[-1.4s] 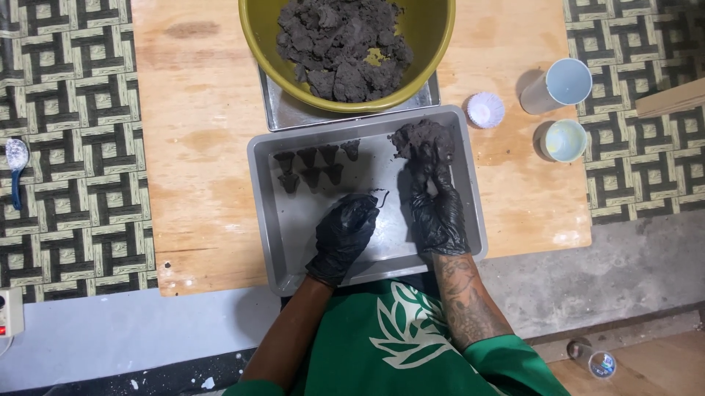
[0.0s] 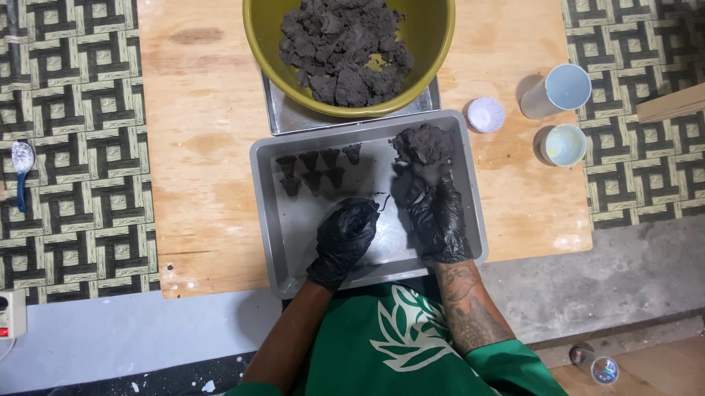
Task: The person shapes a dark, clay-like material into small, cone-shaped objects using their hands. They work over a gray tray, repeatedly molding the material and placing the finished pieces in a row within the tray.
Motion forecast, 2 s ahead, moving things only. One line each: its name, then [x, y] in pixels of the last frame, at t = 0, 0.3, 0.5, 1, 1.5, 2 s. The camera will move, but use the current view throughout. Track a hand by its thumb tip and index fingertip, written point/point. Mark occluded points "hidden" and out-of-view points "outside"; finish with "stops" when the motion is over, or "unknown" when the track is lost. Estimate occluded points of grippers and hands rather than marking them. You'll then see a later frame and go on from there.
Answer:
small piece of dark clay: [430, 174] [436, 190] [432, 192] [412, 173] [432, 185] [424, 195]
right hand: [439, 157]/[426, 162] [446, 160]/[430, 163] [441, 163]/[433, 158] [424, 163]/[421, 153] [441, 157]/[421, 153] [442, 152]/[445, 202]

